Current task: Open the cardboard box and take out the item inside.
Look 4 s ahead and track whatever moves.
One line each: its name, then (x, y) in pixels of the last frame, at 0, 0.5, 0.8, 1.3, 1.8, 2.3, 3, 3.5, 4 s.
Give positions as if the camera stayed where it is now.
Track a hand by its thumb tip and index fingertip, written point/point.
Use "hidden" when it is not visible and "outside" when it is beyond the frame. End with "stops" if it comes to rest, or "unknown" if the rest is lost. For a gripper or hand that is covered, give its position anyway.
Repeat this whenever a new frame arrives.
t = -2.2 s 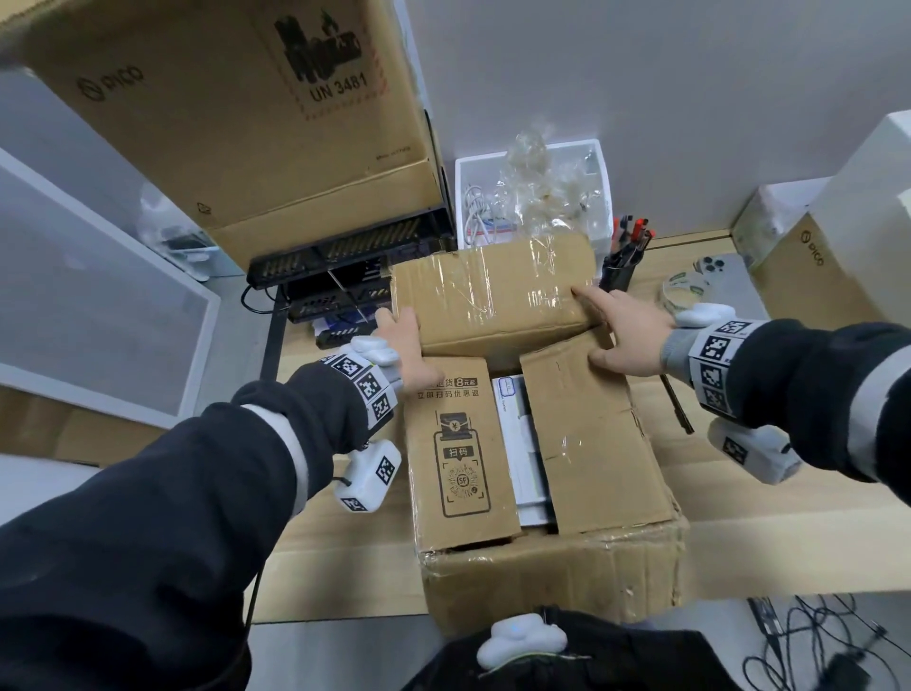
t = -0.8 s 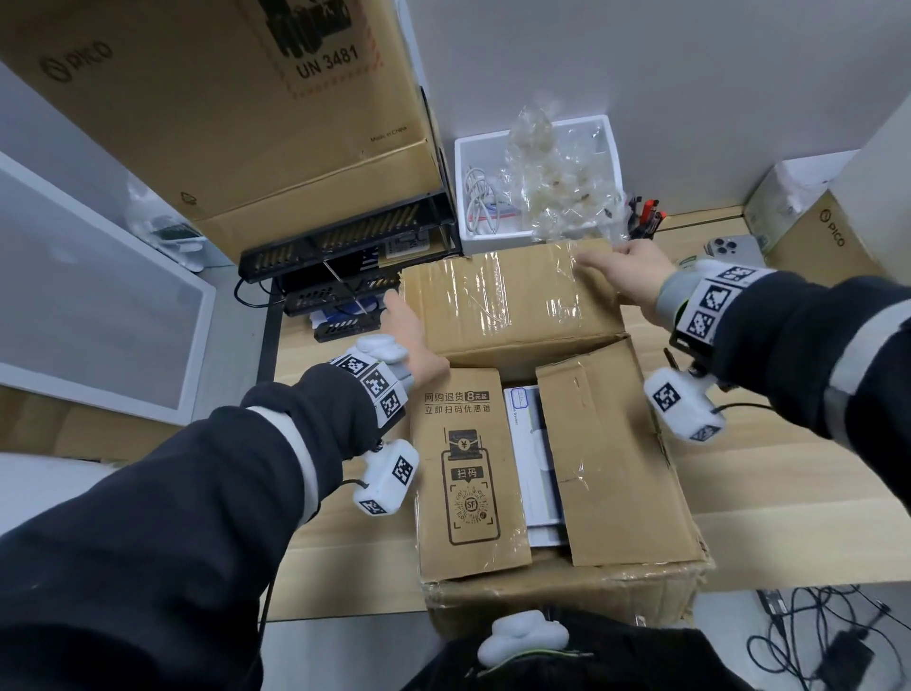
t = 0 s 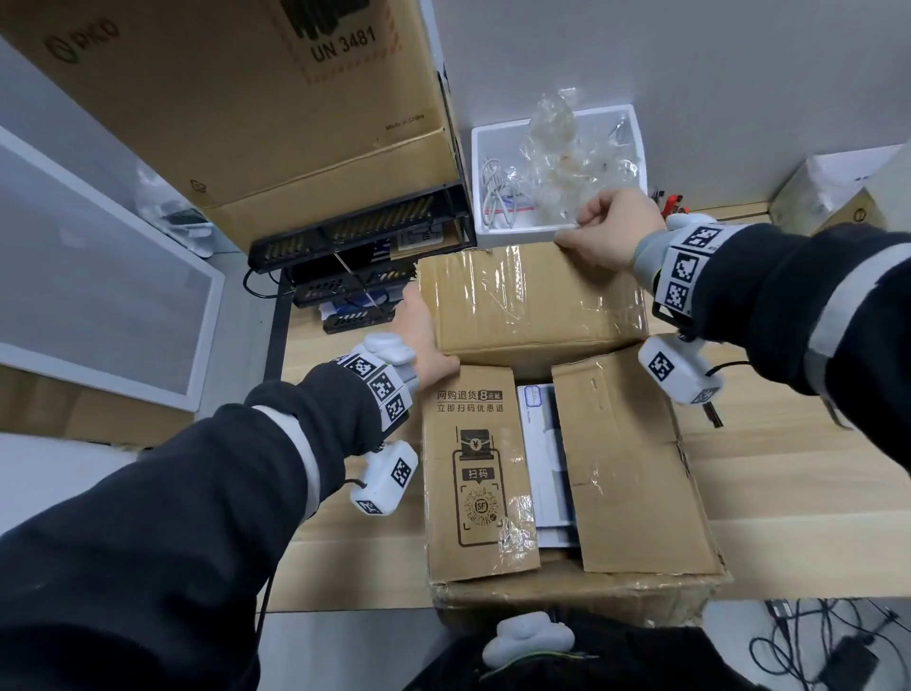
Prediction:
brown cardboard box: (558, 453) (558, 463) (559, 468) (559, 470) (562, 477) (568, 486) (580, 494) (578, 489) (589, 487)
left hand: (463, 359)/(420, 294) (457, 361)/(443, 329) (456, 361)/(445, 369) (461, 363)/(448, 373) (461, 367)/(446, 356) (503, 445)/(524, 420) (525, 462)/(524, 434) (547, 464)/(538, 428) (560, 429)/(549, 416)
right hand: (557, 230)/(577, 223) (581, 237)/(601, 260) (591, 251)/(608, 269) (593, 283)/(594, 278) (557, 422)/(548, 414) (545, 392)/(561, 402) (708, 359)/(687, 347) (770, 349)/(720, 352) (793, 386)/(759, 369)

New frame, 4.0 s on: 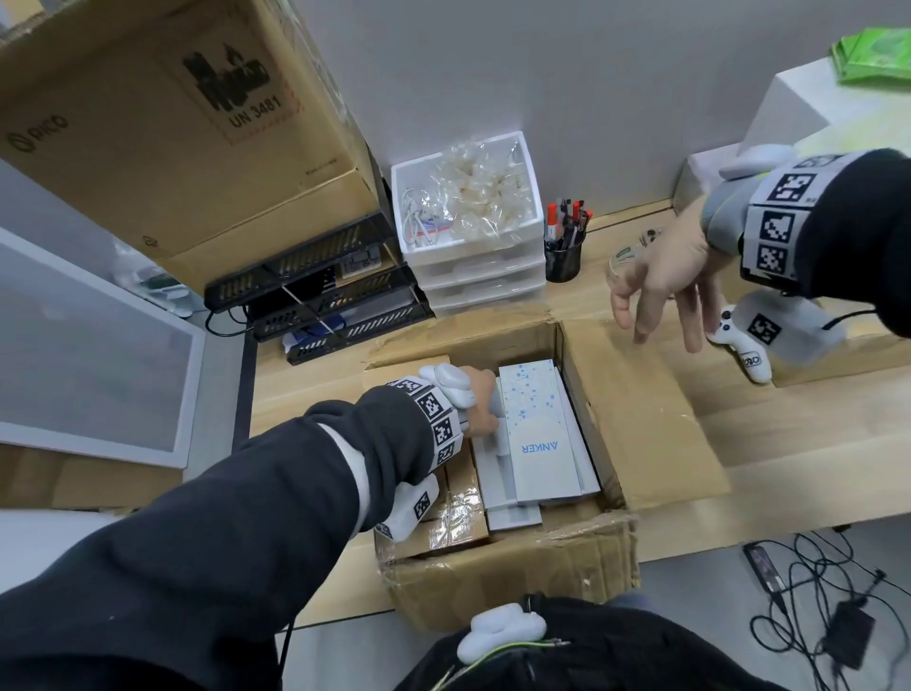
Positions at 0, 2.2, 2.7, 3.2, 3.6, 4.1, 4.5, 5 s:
brown cardboard box: (512, 456) hidden hidden (532, 450) stops
large clear tub of colorful clips: hidden (466, 502) (466, 516) (467, 470) (429, 351) (334, 367) (323, 438) (350, 422)
small clear jar of pins: hidden (435, 428) (435, 428) (435, 428) (435, 428) (435, 428) (444, 434) (436, 378)

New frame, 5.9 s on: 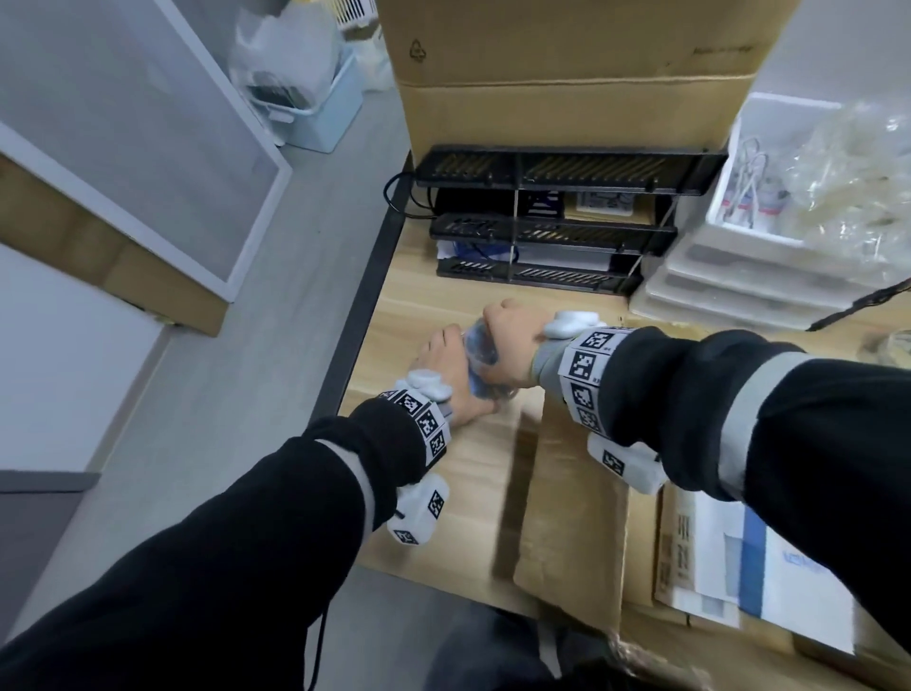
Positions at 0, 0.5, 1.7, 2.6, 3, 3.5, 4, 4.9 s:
large clear tub of colorful clips: (481, 376) (465, 309) (439, 290) stops
small clear jar of pins: (483, 346) (459, 259) stops
white and blue Anker box stack: (797, 563) (797, 563) (797, 563) (739, 511) (715, 509) (710, 503) (705, 502) (700, 495)
left hand: (507, 403)/(461, 346) (485, 332)/(437, 293) (694, 354)/(689, 356) (744, 503)/(715, 499) (727, 494)/(709, 513) (715, 465)/(710, 487) (724, 469)/(706, 477) (733, 468)/(732, 491)
right hand: (483, 370)/(493, 340) (502, 313)/(514, 302) (765, 462)/(780, 476) (745, 499)/(789, 463) (726, 507)/(739, 498) (710, 485)/(729, 470) (702, 491)/(713, 480) (664, 463)/(665, 463)

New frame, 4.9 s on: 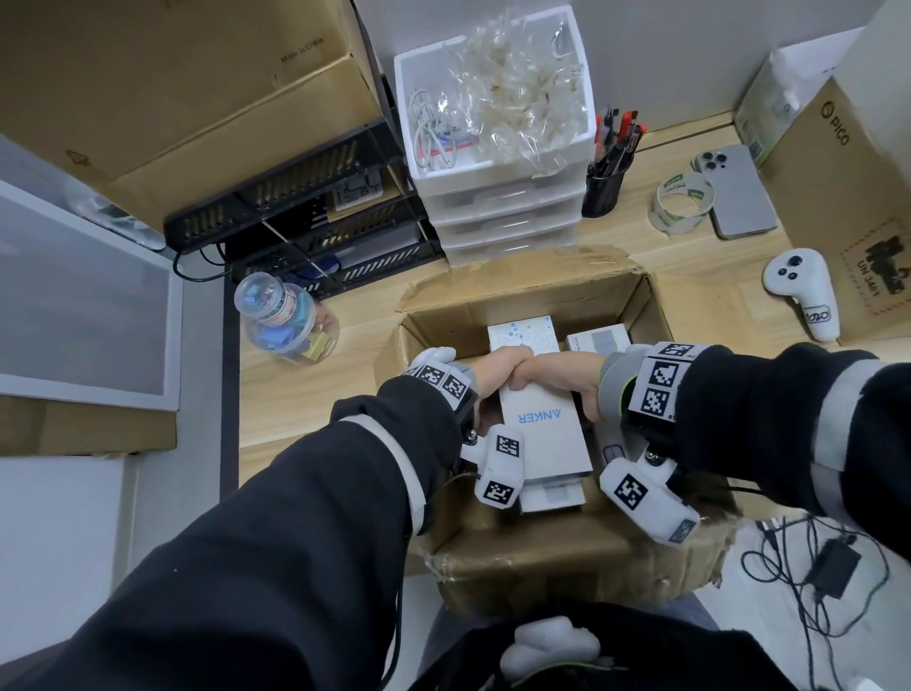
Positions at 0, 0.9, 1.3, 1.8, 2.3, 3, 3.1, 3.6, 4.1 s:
white and blue Anker box stack: (539, 400) (408, 211) (345, 205) (356, 223) (297, 210) (337, 260) (346, 260) (364, 271) (365, 269)
left hand: (527, 370)/(525, 391) (390, 155)/(419, 185) (324, 165)/(344, 191) (257, 194)/(299, 212) (225, 202)/(254, 213) (299, 257)/(323, 283) (311, 260)/(328, 282) (341, 279)/(344, 291) (344, 281)/(348, 294)
right hand: (512, 386)/(530, 384) (443, 237)/(439, 263) (404, 222)/(414, 236) (432, 205)/(418, 203) (342, 178)/(351, 197) (362, 230)/(371, 244) (367, 233)/(388, 251) (400, 267)/(415, 260) (402, 267)/(412, 255)

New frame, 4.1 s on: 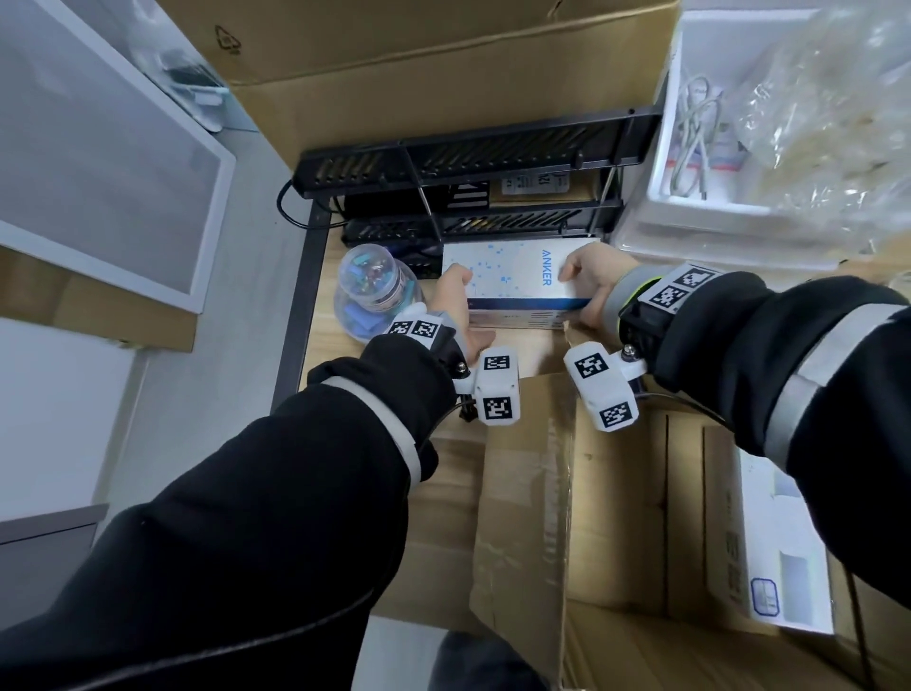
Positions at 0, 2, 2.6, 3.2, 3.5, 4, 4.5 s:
brown cardboard box: (700, 534) (692, 527) (692, 529) (701, 538) (708, 557) (718, 590) (724, 615)
white and blue Anker box stack: (518, 281) (535, 310) stops
white and gray product box stack: (776, 539) (696, 506) (644, 495) (611, 505) (603, 530) (606, 554) (620, 581)
left hand: (481, 283)/(478, 297) (703, 381)/(674, 366) (711, 389)/(675, 371) (705, 400)/(668, 380) (706, 428)/(659, 410) (712, 466)/(670, 441) (723, 488)/(691, 483)
right hand: (571, 296)/(568, 272) (721, 501)/(738, 497) (663, 503)/(688, 492) (598, 493)/(603, 489) (600, 508)/(616, 508) (599, 532)/(607, 523) (609, 569)/(605, 542)

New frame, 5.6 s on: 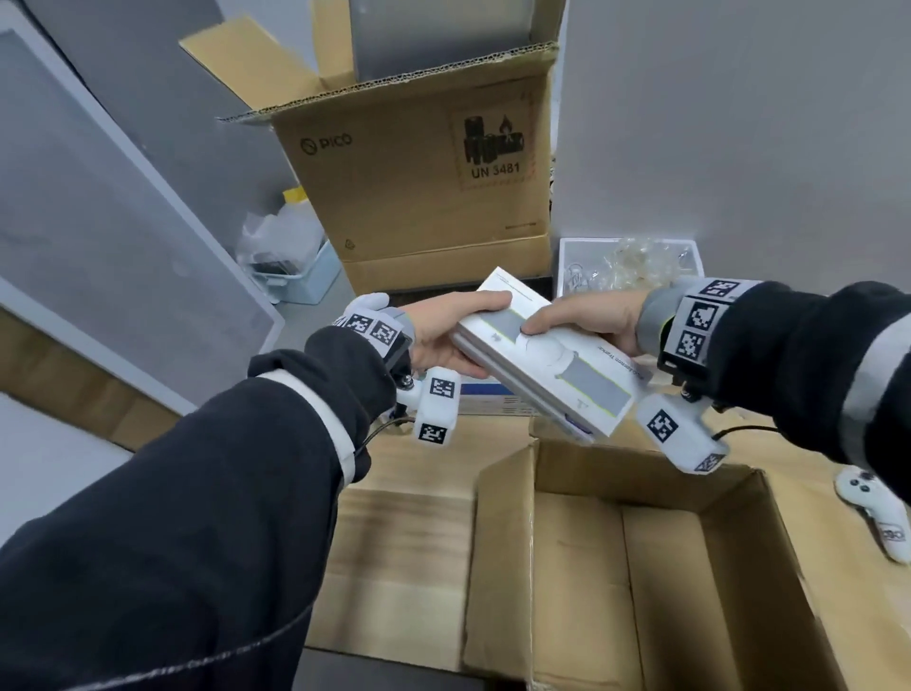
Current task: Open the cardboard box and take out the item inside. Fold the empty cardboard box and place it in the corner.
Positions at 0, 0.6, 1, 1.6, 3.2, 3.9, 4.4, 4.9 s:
brown cardboard box: (655, 577) (655, 577) (655, 577) (655, 577) (658, 586) (715, 560) (763, 538) (734, 535)
white and gray product box stack: (548, 356) (485, 316) (490, 321) (491, 321) (609, 356) (609, 356) hidden hidden
left hand: (510, 303)/(510, 326) (451, 294)/(449, 310) (465, 320)/(443, 344) (464, 345)/(441, 358) (551, 454)/(542, 456) (568, 406)/(569, 407) (563, 375)/(559, 391) (523, 371)/(525, 396)
right hand: (517, 336)/(520, 350) (522, 304)/(526, 323) (520, 326)/(531, 338) (516, 335)/(528, 355) (589, 478)/(583, 494) (593, 505)/(592, 512) (651, 482)/(658, 510) (679, 509)/(688, 523)

